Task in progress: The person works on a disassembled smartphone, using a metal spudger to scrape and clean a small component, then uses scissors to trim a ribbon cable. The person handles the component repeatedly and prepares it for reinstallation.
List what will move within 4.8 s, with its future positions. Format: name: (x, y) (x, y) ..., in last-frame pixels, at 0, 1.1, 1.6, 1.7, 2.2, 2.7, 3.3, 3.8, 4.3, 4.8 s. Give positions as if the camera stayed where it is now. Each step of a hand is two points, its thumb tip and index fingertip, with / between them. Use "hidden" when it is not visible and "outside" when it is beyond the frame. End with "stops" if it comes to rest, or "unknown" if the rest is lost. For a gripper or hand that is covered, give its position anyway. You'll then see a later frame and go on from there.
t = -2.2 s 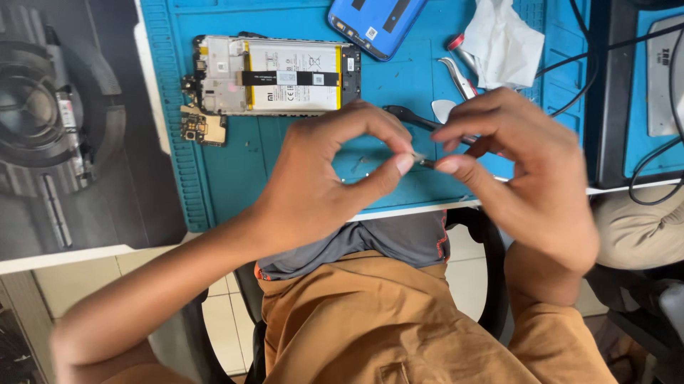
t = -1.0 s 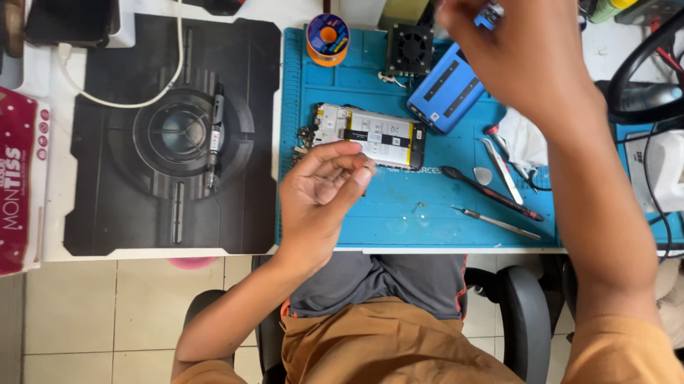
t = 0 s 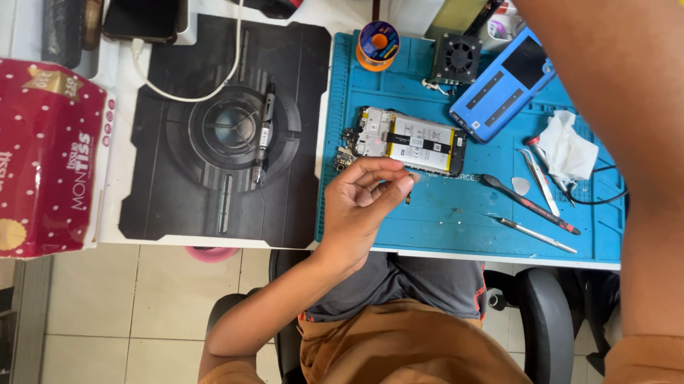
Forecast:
black-handled scissors: hidden hidden (496, 248) (492, 245) (468, 257) (467, 250) (463, 247) (459, 244) stops
small black ribbon cable: (409, 194) (417, 200) (444, 209) (448, 214) (464, 232) (468, 230) (461, 234) (460, 229) stops
left hand: (405, 187)/(398, 168) (412, 195)/(405, 179) (432, 202)/(428, 184) (437, 206)/(433, 190) (449, 228)/(443, 212) (456, 234)/(450, 214) (453, 238)/(446, 213) (453, 235)/(448, 210) (452, 234)/(445, 214) (453, 234)/(445, 218)

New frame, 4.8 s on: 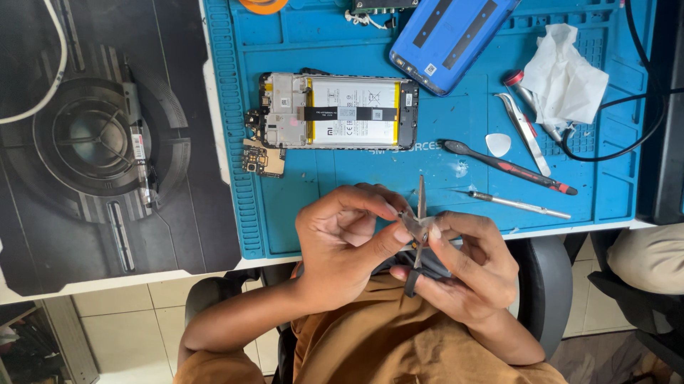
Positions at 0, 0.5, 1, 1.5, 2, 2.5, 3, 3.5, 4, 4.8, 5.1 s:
black-handled scissors: (420, 235) (439, 225) (437, 233) (428, 236) (426, 232) (424, 228) (486, 195) (493, 181) (424, 229) (419, 249) (419, 250)
small black ribbon cable: (409, 220) (412, 216) (396, 212) (373, 215) (376, 211) (374, 210) (412, 208) (421, 216) (394, 221) (409, 242) (409, 247)
left hand: (404, 232)/(391, 214) (400, 226)/(386, 195) (389, 221)/(391, 174) (389, 219)/(387, 178) (393, 215)/(387, 184) (392, 212)/(381, 183) (397, 213)/(380, 169) (413, 225)/(414, 207) (389, 233)/(386, 230) (406, 249)/(400, 238) (405, 253)/(400, 242)
right hand: (393, 269)/(424, 229) (416, 260)/(440, 215) (438, 290)/(443, 222) (426, 288)/(437, 227) (417, 277)/(434, 223) (421, 268)/(435, 221) (435, 247)/(464, 203) (435, 213)/(470, 191) (396, 280)/(428, 217) (384, 276)/(430, 231) (380, 276)/(433, 230)

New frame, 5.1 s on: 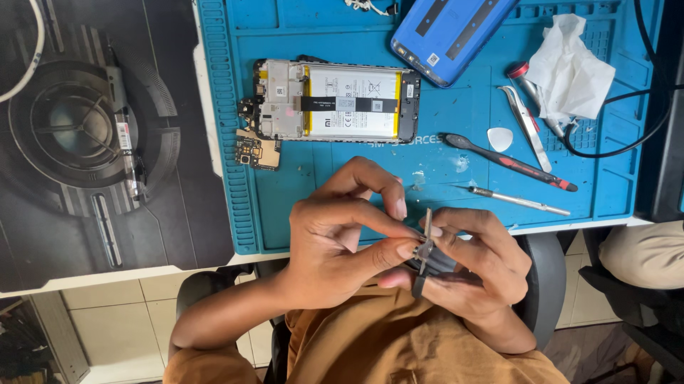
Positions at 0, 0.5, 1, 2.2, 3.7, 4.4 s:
black-handled scissors: (425, 251) (426, 257) (427, 255) (451, 242) (443, 235) (442, 233)
small black ribbon cable: (417, 247) (418, 252) (418, 250) (391, 241) (380, 238) (376, 234)
left hand: (413, 254)/(408, 242) (413, 259)/(410, 249) (415, 256)/(413, 248) (392, 248)/(387, 239) (387, 250)/(381, 235) (387, 245)/(378, 233)
right hand: (384, 276)/(441, 231) (390, 279)/(438, 239) (393, 270)/(442, 236) (456, 291)/(464, 230) (460, 271)/(459, 222) (463, 267)/(459, 219)

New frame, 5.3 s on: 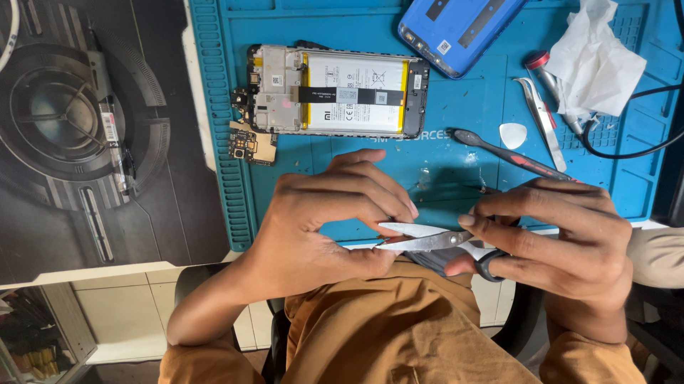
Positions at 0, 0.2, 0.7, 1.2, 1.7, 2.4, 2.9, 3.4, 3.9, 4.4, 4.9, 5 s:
black-handled scissors: (454, 239) (453, 237) (477, 228) (550, 181) (478, 191) (499, 176) (538, 128) (533, 130) stops
small black ribbon cable: (386, 240) (384, 238) (394, 237) (417, 216) (426, 237) (416, 222) (399, 190) (382, 187) (400, 196) stops
left hand: (393, 249)/(386, 241) (394, 248)/(386, 240) (397, 245)/(383, 239) (408, 227)/(402, 219) (420, 250)/(413, 241) (420, 230)/(417, 224) (390, 195)/(393, 192) (377, 183)/(385, 176) (368, 227)/(382, 221) (400, 221)/(403, 204) (400, 214)/(396, 209) (399, 213)/(394, 208)
right hand: (474, 276)/(472, 227) (475, 271)/(474, 225) (477, 269)/(490, 211) (487, 232)/(525, 177) (443, 240)/(465, 194) (456, 219)/(501, 169) (515, 180)/(568, 150) (550, 183)/(544, 136) (638, 213)/(634, 189) (675, 277)/outside (472, 211)/(460, 201) (453, 200)/(440, 188)

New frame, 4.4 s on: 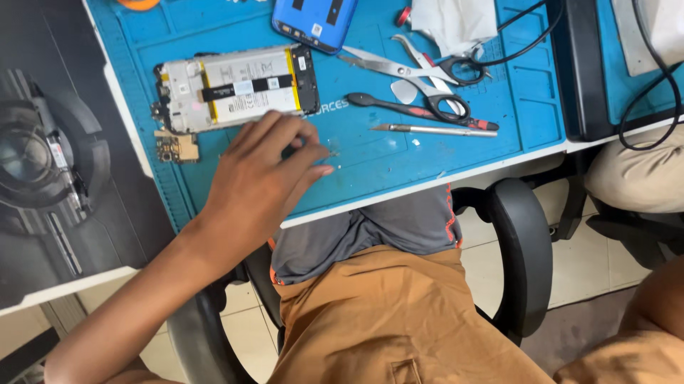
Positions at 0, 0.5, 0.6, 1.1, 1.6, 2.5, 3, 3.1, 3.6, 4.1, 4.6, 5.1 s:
small piece of clear film: hidden (332, 147) (332, 147) (341, 152) (349, 136) (357, 172) (353, 158) (354, 161) (375, 140) (375, 147) (380, 146) (377, 197)
left hand: (322, 178)/(317, 160) (321, 172)/(313, 167) (316, 169)/(308, 164) (301, 170)/(296, 154) (299, 177)/(312, 162) (354, 179)/(354, 181) (348, 167)/(342, 157) (350, 173)/(345, 160) (328, 183)/(329, 174) (336, 177)/(334, 171) (339, 169)/(337, 164) (365, 201)/(369, 203)
right hand: (594, 178)/(596, 158) (380, 154)/(362, 144) (364, 149)/(345, 140) (355, 148)/(352, 142) (369, 130)/(361, 121) (380, 175)/(375, 162) (394, 161)/(383, 128) (380, 170)/(374, 143) (389, 131)/(387, 122) (388, 146)/(385, 131) (394, 150)/(391, 137) (390, 206)/(389, 195)

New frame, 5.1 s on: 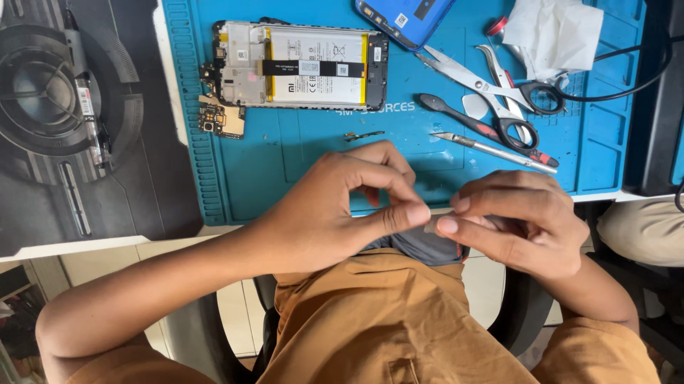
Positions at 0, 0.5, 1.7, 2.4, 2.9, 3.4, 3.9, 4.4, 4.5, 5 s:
small piece of clear film: (438, 217) (434, 196) (444, 207) (453, 214) (444, 204) (448, 200) (446, 209) (468, 185) (456, 198) (451, 201)
left hand: (423, 219)/(418, 217) (420, 210)/(415, 190) (433, 229)/(419, 211) (414, 248)/(396, 238) (439, 220)/(427, 204) (449, 223)/(438, 195) (446, 225)/(422, 209) (441, 252)/(414, 227) (452, 239)/(430, 198) (441, 213)/(431, 199)
right hand: (437, 224)/(446, 215) (451, 200)/(461, 168) (455, 201)/(449, 196) (459, 212)/(450, 205) (456, 203)/(451, 194) (462, 197)/(462, 191) (453, 204)/(456, 193) (478, 184)/(479, 175) (470, 191)/(470, 183) (458, 197)/(463, 185)

